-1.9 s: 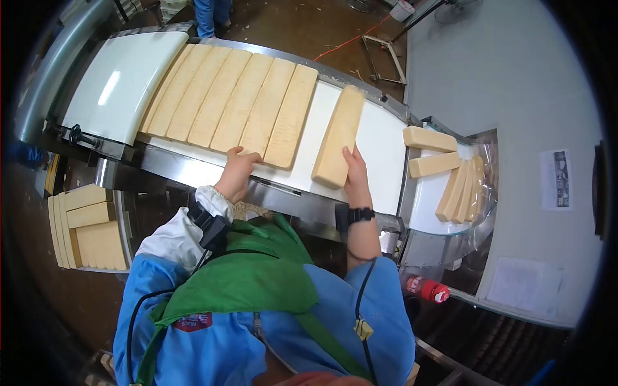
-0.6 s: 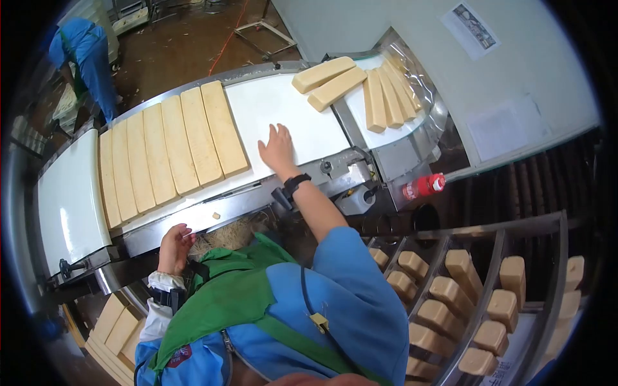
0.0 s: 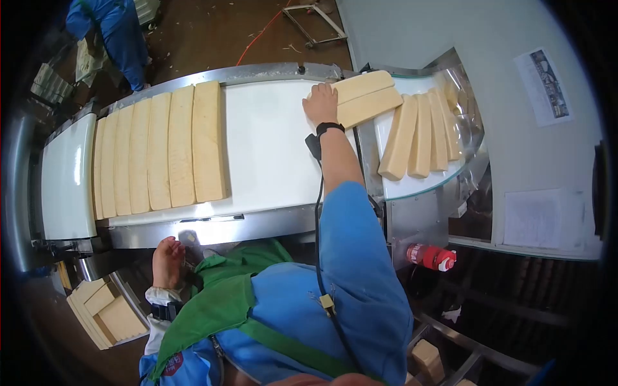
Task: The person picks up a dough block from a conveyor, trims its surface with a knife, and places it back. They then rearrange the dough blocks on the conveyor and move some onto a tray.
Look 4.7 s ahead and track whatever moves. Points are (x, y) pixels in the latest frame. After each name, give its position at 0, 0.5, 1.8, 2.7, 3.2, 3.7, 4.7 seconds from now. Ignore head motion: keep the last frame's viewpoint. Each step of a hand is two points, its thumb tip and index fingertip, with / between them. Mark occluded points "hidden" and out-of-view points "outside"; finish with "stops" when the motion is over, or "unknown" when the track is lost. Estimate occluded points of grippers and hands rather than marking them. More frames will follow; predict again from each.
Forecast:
long pale dough block: (359, 86) (345, 142) (137, 205) stops
long pale dough block: (370, 106) (371, 149) (225, 166) (225, 166) (225, 166) (193, 167) (147, 201)
long pale dough block: (399, 137) (399, 137) (399, 137) (354, 141) (318, 143) (279, 147) (232, 139)
left hand: (168, 240)/(172, 239) (201, 226)/(200, 222) (170, 208)/(166, 211) (196, 216)/(198, 209) (205, 215)/(208, 210) (192, 211)/(191, 195) (195, 211)/(194, 198)
right hand: (305, 100)/(314, 91) (322, 177)/(333, 156) (295, 158)/(313, 139) (341, 163)/(367, 151) (331, 169)/(328, 159) (224, 188)/(240, 152) (225, 161)/(241, 134)

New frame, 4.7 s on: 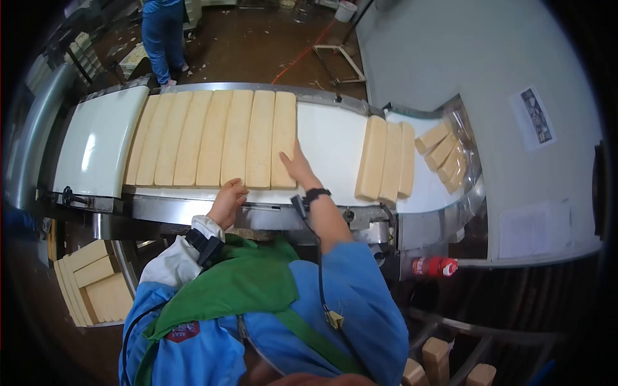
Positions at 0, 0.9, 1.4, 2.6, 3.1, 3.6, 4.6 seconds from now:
long pale dough block: (284, 139) (262, 137) stops
long pale dough block: (371, 157) (359, 149) (343, 147) (267, 139) stops
blemished pale dough block: (390, 161) (390, 161) (390, 161) (338, 154) (186, 165) (130, 203) (110, 210)
thin metal knife: (262, 206) (262, 206) (262, 206) (262, 206) (256, 205) (250, 205) (249, 202)
left hand: (245, 188)/(242, 179) (231, 197)/(233, 192) (240, 197)/(241, 194) (238, 198)/(239, 195) (204, 176)/(212, 152) (109, 224)/(147, 183) (96, 219)/(117, 197)
right hand: (278, 153)/(293, 136) (345, 171)/(369, 172) (350, 168)/(343, 163) (354, 163)/(345, 161) (229, 212)/(237, 167) (263, 215)/(263, 205) (264, 210)/(266, 207)

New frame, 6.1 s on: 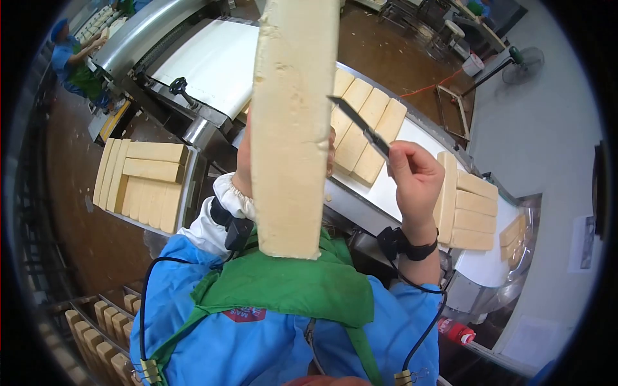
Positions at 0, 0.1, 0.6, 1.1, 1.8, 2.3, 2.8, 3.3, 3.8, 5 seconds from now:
blemished pale dough block: (293, 125) (290, 131) (301, 135) (345, 136) (396, 151) (397, 151) (390, 148) (388, 145) (375, 140) (322, 112)
pale dough block with a hole: (446, 197) (446, 197) (446, 197) (446, 197) (466, 187) (457, 182) (450, 182) (433, 174) (413, 169) (393, 142)
long pale dough block: (472, 239) (472, 239) (472, 239) (472, 239) (472, 239) (472, 239) (472, 239) (472, 239) (472, 239) (457, 223)
thin metal knife: (365, 128) (358, 131) (347, 154) (369, 208) (378, 214) stops
left hand: (262, 109)/(320, 114) (263, 112)/(320, 110) (271, 102)/(321, 99) (341, 123)/(356, 127) (396, 164)/(388, 141) (376, 181)/(382, 166) (371, 175)/(372, 166) (398, 193)/(397, 191) (370, 177)/(369, 171) (354, 155)/(366, 145)
right hand: (385, 153)/(382, 151) (385, 153)/(382, 152) (374, 171)/(372, 172) (379, 217)/(382, 217) (421, 215)/(442, 213) (409, 209)/(437, 209) (430, 204)/(420, 196) (418, 195)/(403, 192) (393, 187)/(400, 190) (447, 224)/(461, 227)

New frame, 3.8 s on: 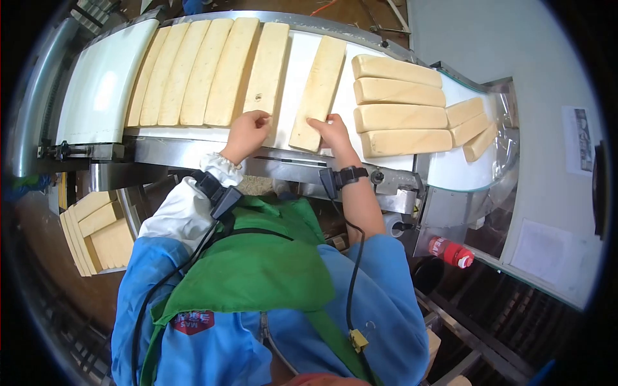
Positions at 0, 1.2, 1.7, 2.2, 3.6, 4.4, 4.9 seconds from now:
blemished pale dough block: (266, 77) (205, 72) stops
pale dough block with a hole: (318, 94) (284, 70) (270, 71) hidden (232, 71) stops
long pale dough block: (397, 70) (397, 70) (397, 70) (404, 63) (311, 83) (277, 74) (265, 69)
long pale dough block: (399, 94) (399, 94) (399, 94) (399, 85) (341, 84) (301, 86) (291, 80)
long pale dough block: (401, 118) (401, 118) (401, 118) (394, 111) (364, 98) (332, 85) (318, 79)
long pale dough block: (407, 142) (405, 139) (393, 139) (388, 142) (385, 105) (356, 108) (344, 84)
left hand: (267, 126)/(267, 118) (239, 110)/(248, 92) (198, 123)/(199, 101) (376, 67)/(376, 50) (314, 57)/(325, 67) (268, 77)/(274, 59) (279, 141)/(285, 98)
right hand: (309, 120)/(323, 118) (395, 141)/(417, 140) (255, 61)/(287, 53) (392, 146)/(401, 155) (401, 94)/(382, 92) (364, 90)/(375, 81) (341, 76)/(348, 68)

